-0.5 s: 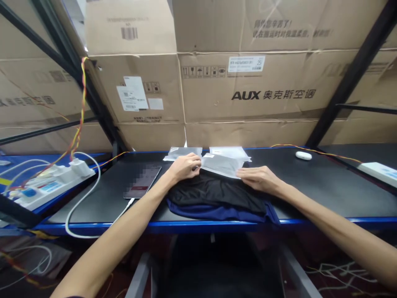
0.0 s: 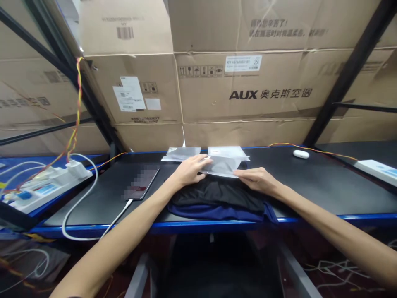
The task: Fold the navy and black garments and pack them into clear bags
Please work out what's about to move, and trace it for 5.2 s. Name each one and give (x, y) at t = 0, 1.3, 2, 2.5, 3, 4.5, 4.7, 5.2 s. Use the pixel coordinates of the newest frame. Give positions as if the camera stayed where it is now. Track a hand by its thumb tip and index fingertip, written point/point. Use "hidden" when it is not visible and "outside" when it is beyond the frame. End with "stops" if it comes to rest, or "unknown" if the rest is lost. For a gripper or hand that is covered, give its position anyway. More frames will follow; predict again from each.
clear bag with dark garment: (221, 166) (182, 148) stops
black garment: (217, 193) (217, 193) (217, 193) (217, 193) (215, 185) (213, 187) (211, 186) (212, 181)
left hand: (203, 172)/(211, 163) (198, 165)/(200, 156) (207, 185)/(210, 168) (207, 170)/(210, 165) (200, 166)/(209, 160) (190, 194)/(192, 189) (184, 204)/(185, 203) (188, 175)/(188, 177)
right hand: (241, 177)/(232, 176) (229, 180)/(222, 172) (222, 185)/(215, 171) (224, 173)/(219, 168) (234, 166)/(233, 166) (248, 201)/(239, 190) (253, 211)/(246, 207) (246, 181)/(246, 184)

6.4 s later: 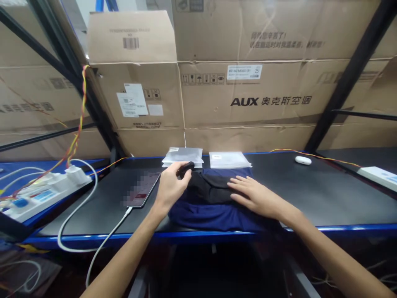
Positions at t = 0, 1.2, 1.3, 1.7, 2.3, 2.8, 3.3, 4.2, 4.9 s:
black garment: (210, 188) (225, 189) (226, 189) (248, 193) (238, 189) (238, 189) (238, 189) (238, 189) (238, 185)
clear plastic bag: (230, 159) (230, 159) (230, 159) (230, 159) (230, 159) (230, 159) (230, 159) (216, 167) (218, 169)
left hand: (191, 171)/(192, 165) (210, 189)/(199, 191) (208, 188)/(202, 186) (243, 191)/(243, 182) (210, 195)/(210, 180) (207, 192)/(207, 179) (219, 174)/(221, 168) (208, 180)/(215, 178) (208, 178)/(209, 176)
right hand: (232, 199)/(225, 187) (247, 196)/(240, 186) (251, 195)/(243, 184) (266, 197)/(259, 187) (246, 184)/(237, 171) (238, 201)/(227, 185) unknown

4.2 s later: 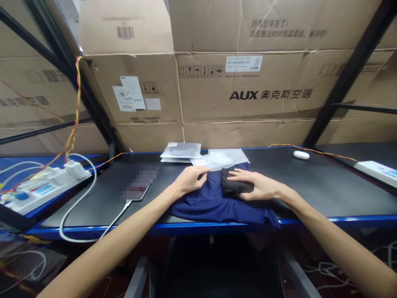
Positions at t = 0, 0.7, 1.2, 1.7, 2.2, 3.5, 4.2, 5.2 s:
black garment: (236, 183) (236, 179) (223, 182) (221, 174) (219, 170) (215, 173) (215, 174) hidden
left hand: (206, 174)/(212, 172) (206, 173)/(207, 170) (209, 175)/(214, 170) (208, 174)/(212, 173) (207, 175)/(211, 173) (204, 176)/(209, 175) (194, 170)/(205, 168) (224, 181)/(226, 177)
right hand: (242, 197)/(227, 179) (241, 188)/(230, 181) (231, 191)/(216, 180) (222, 179)/(215, 174) (218, 175)/(217, 170) (220, 171)/(211, 165) (239, 180)/(229, 175) (239, 179)/(233, 180)

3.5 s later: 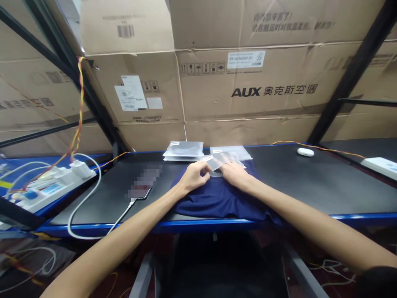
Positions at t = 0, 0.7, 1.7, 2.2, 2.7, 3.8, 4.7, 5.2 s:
clear plastic bag: (222, 161) (220, 164) (218, 164) (218, 163) (226, 167) (203, 144) (186, 144) (186, 144)
left hand: (207, 174)/(211, 173) (197, 169)/(208, 166) (227, 178)/(228, 175) (235, 179)/(234, 177) (211, 173)/(208, 175) (195, 150)/(202, 143) (207, 172)/(210, 161) (211, 182)/(213, 168)
right hand: (222, 169)/(213, 164) (242, 178)/(232, 173) (241, 177)/(235, 178) (241, 177)/(234, 177) (249, 181)/(241, 181) (245, 183)/(239, 179) (228, 182)/(222, 169) (226, 183)/(219, 169)

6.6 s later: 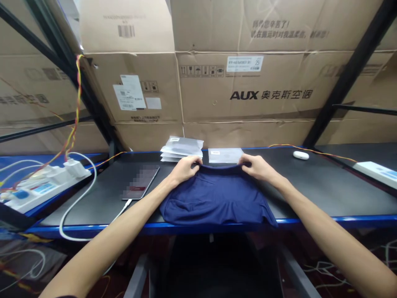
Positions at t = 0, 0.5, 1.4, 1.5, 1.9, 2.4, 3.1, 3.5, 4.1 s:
navy garment: (218, 195) (218, 197) (220, 187) (220, 187) (218, 177) (217, 176) (210, 175) (211, 174) (220, 176)
left hand: (197, 167)/(202, 166) (200, 181)/(202, 184) (185, 211)/(191, 198) (187, 208)/(191, 199) (193, 170)/(191, 174) (193, 171)/(186, 171) (183, 175)/(176, 173) (177, 167)/(180, 158) (215, 181)/(218, 177)
right hand: (244, 167)/(238, 165) (244, 181)/(239, 180) (258, 213)/(250, 200) (257, 207)/(253, 201) (251, 177)/(251, 178) (250, 169)/(259, 172) (215, 190)/(206, 179) (230, 185)/(222, 174) (232, 181)/(225, 170)

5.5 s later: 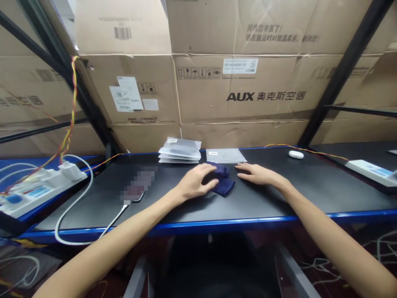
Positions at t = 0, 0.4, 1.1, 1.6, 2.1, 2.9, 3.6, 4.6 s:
left hand: (215, 181)/(217, 169) (214, 181)/(220, 171) (202, 175)/(211, 165) (202, 176)/(212, 166) (212, 170)/(212, 170) (205, 169)/(209, 166) (208, 172)/(217, 169) (209, 171)/(213, 170)
right hand: (237, 176)/(234, 167) (234, 169)/(228, 164) (226, 184)/(219, 176) (229, 186)/(219, 177) (231, 196)/(219, 177) (236, 182)/(220, 171) (230, 184)/(216, 172) unknown

